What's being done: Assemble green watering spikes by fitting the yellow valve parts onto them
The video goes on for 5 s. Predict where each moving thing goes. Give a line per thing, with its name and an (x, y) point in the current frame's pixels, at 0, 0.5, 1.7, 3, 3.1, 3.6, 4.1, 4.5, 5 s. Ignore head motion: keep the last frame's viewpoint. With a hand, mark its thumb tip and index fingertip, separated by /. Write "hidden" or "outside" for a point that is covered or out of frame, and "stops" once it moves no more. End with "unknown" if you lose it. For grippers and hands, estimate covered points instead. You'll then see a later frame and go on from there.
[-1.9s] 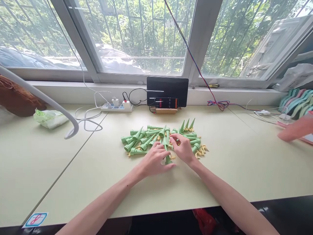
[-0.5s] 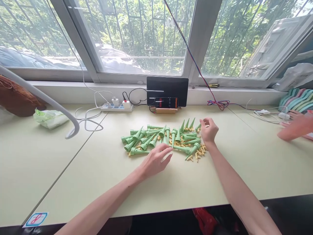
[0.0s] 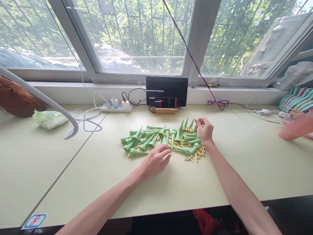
green watering spike: hidden hidden hidden hidden hidden (163, 144) (165, 140) (165, 137) (165, 136)
left hand: (169, 156)/(174, 155) (170, 156)/(173, 156) (170, 157)/(172, 158) (174, 167)/(163, 174) (174, 167)/(163, 174) (171, 161)/(164, 170) (164, 147)/(161, 156) (164, 146)/(163, 148) (163, 145)/(162, 141)
right hand: (196, 119)/(197, 121) (191, 124)/(193, 118) (194, 122)/(201, 115) (168, 147)/(163, 146) (168, 147)/(164, 146) (170, 147)/(167, 147) (170, 145)/(170, 146) (168, 146)/(167, 145) (170, 143)/(169, 137)

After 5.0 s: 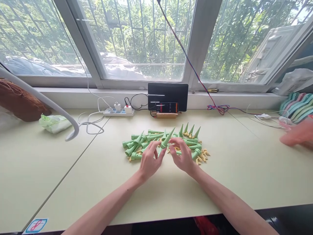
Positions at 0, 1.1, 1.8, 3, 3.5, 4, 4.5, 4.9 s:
green watering spike: (166, 140) (169, 146) (170, 148) (165, 142) (165, 142) (164, 142) stops
left hand: (164, 149)/(163, 145) (166, 152)/(166, 146) (170, 157)/(170, 150) (167, 151)/(166, 146) (167, 152)/(166, 147) (167, 150)/(166, 146) stops
right hand: (172, 147)/(170, 141) (174, 146)/(176, 146) (173, 144)/(172, 144) (169, 152)/(170, 154) (169, 154)/(170, 156) (167, 149)/(168, 153) (172, 145)/(169, 146) (173, 145)/(169, 145)

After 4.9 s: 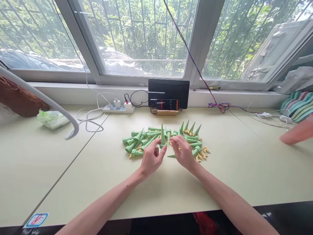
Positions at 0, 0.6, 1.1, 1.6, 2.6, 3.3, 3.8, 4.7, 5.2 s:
green watering spike: (163, 138) (164, 138) (164, 138) (163, 139) (164, 139) (165, 140) (167, 143) (164, 139) (165, 140)
right hand: (173, 142)/(169, 143) (172, 143)/(169, 143) (172, 144)/(168, 145) (172, 143)/(168, 144) (172, 143)/(170, 147) (172, 143)/(174, 151) (172, 142)/(177, 152) (168, 144)/(167, 142) (169, 145)/(167, 145)

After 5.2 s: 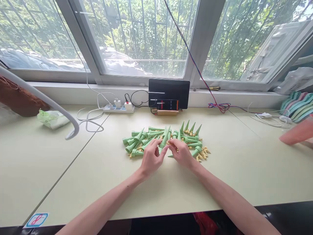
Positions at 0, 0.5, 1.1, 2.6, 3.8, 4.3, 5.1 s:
green watering spike: (165, 140) (166, 141) (162, 138) (167, 146) (164, 139) (164, 139) (166, 141)
right hand: (169, 145)/(167, 145) (170, 144)/(171, 151) (167, 146)/(166, 142) (171, 143)/(171, 149) (170, 144)/(167, 139) (170, 144)/(167, 141) (172, 143)/(173, 151)

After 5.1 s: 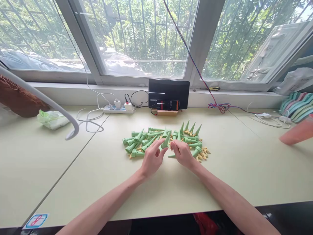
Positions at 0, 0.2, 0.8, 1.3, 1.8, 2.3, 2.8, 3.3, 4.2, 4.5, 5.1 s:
right hand: (172, 143)/(173, 151) (173, 142)/(173, 151) (169, 144)/(168, 141) (173, 142)/(171, 143) (173, 142)/(173, 145) (170, 144)/(169, 142) (171, 144)/(172, 151) (170, 145)/(169, 144) (173, 143)/(175, 152) (171, 143)/(169, 142) (171, 143)/(169, 145)

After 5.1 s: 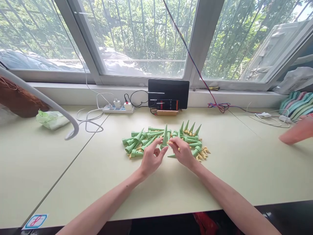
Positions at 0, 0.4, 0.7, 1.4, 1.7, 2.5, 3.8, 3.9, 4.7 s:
green watering spike: (165, 138) (165, 142) (163, 137) (166, 140) (170, 145) (164, 138) (163, 138) (164, 138) (166, 141)
left hand: (167, 148)/(165, 140) (166, 148)/(167, 141) (165, 145)/(163, 139) (165, 148)/(167, 139) (164, 149)/(172, 143) (166, 147)/(165, 141) (164, 145)/(163, 139) (165, 145)/(164, 139) (167, 148)/(167, 141)
right hand: (171, 143)/(169, 145) (171, 144)/(171, 151) (168, 146)/(167, 142) (170, 145)/(169, 147) (172, 143)/(173, 150) (170, 144)/(168, 142) (168, 146)/(168, 145) (168, 147)/(168, 145) (171, 142)/(170, 144)

